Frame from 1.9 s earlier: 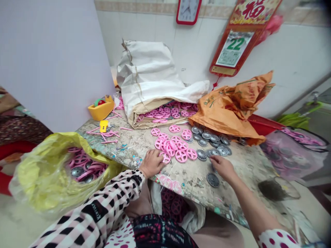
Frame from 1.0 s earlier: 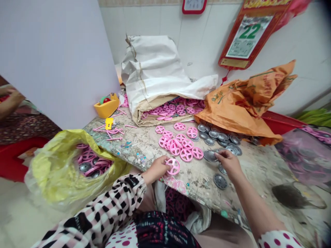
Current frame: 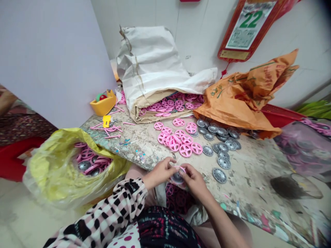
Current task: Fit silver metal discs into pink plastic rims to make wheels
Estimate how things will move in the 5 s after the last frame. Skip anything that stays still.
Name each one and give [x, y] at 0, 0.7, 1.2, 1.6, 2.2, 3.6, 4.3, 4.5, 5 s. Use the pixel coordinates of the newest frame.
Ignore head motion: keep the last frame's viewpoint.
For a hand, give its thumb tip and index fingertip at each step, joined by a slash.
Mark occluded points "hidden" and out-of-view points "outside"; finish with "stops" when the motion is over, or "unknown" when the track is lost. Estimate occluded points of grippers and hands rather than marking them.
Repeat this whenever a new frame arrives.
pink plastic wheel rim: [186, 150] [186, 150] [176, 162] [183, 162] [175, 156] [179, 168] hidden hidden hidden
silver metal disc: [207, 150] [207, 150] [207, 150] [207, 150] [206, 149] [178, 169] hidden hidden hidden
pink plastic wheel rim: [197, 148] [197, 148] [197, 148] [197, 148] [197, 148] [197, 148] [197, 148] [194, 149] [176, 166]
left hand: [180, 168]/[177, 163] [171, 163]/[169, 161] [165, 159]/[165, 156] [175, 160]/[176, 162] [173, 162]/[175, 158] [182, 166]/[177, 165] [175, 166]/[172, 163] [172, 166]/[171, 163] [176, 166]/[174, 165]
right hand: [180, 172]/[178, 170] [186, 156]/[184, 156] [180, 168]/[176, 169] [189, 169]/[185, 169] [207, 154]/[208, 148] [182, 166]/[181, 164] [195, 156]/[195, 152] [194, 152]/[193, 152] [207, 172]/[209, 168]

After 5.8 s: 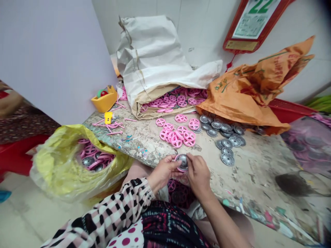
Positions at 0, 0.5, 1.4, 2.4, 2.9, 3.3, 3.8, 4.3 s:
pink plastic wheel rim: [176, 142] [176, 142] [176, 142] [183, 159] [185, 169] hidden hidden hidden
silver metal disc: [227, 159] [227, 159] [227, 159] [183, 159] [186, 170] hidden hidden hidden
pink plastic wheel rim: hidden hidden hidden [178, 136] [178, 136] [178, 136] [179, 138] [177, 156]
left hand: [183, 163]/[181, 160] [185, 166]/[181, 164] [174, 149]/[173, 145] [184, 158]/[181, 157] [189, 166]/[184, 166] [177, 154]/[176, 154] [177, 153]/[174, 153] [180, 157]/[175, 156]
right hand: [188, 160]/[184, 155] [186, 163]/[184, 161] [226, 158]/[233, 155] [189, 159]/[188, 153] [188, 165]/[187, 164] [187, 165]/[184, 164] [180, 142]/[180, 143] [221, 150]/[225, 147]

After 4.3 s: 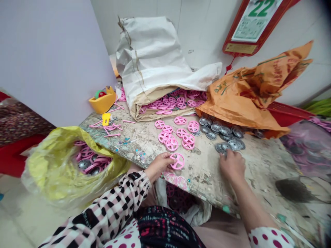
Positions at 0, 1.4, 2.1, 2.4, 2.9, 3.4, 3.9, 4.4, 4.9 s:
pink plastic wheel rim: [177, 161] [184, 196] hidden hidden hidden hidden hidden hidden hidden
silver metal disc: [227, 154] [184, 198] hidden hidden hidden hidden hidden hidden hidden
pink plastic wheel rim: [172, 144] [172, 144] [172, 144] [172, 144] [185, 154] [183, 166] [189, 192] hidden hidden
silver metal disc: [226, 146] [226, 146] [214, 157] [215, 159] [205, 156] [182, 169] [189, 192] hidden hidden
pink plastic wheel rim: hidden [168, 139] [168, 139] [168, 139] [168, 139] [168, 139] [172, 149] [171, 149] [180, 155]
silver metal disc: [220, 148] [220, 148] [209, 159] [208, 162] [208, 162] [208, 162] [208, 162] [203, 159] [197, 157]
left hand: [180, 161]/[175, 160] [175, 157]/[175, 155] [172, 159]/[174, 158] [169, 151]/[172, 148] [182, 153]/[178, 153] [185, 164]/[179, 162] [169, 153]/[172, 151] [170, 154]/[171, 153] [180, 155]/[175, 155]
right hand: [221, 154]/[225, 151] [187, 193]/[181, 186] [212, 159]/[211, 156] [213, 158]/[215, 152] [209, 154]/[212, 156] [184, 163]/[185, 161] [197, 172]/[197, 168] [209, 159]/[208, 155] [204, 155]/[201, 156]

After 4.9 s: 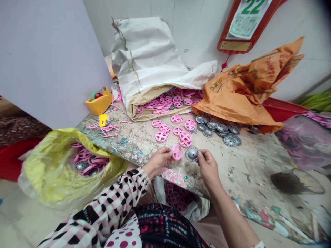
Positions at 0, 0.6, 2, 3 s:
pink plastic wheel rim: [176, 152] [181, 164] hidden hidden
silver metal disc: [192, 154] [181, 166] hidden hidden
glass mug with tea leaves: [288, 182] [288, 182] hidden [251, 159]
left hand: [176, 153]/[172, 152] [182, 165]/[177, 160] [174, 158]/[176, 156] [173, 159]/[176, 158]
right hand: [200, 152]/[197, 153] [183, 161]/[181, 159] unknown

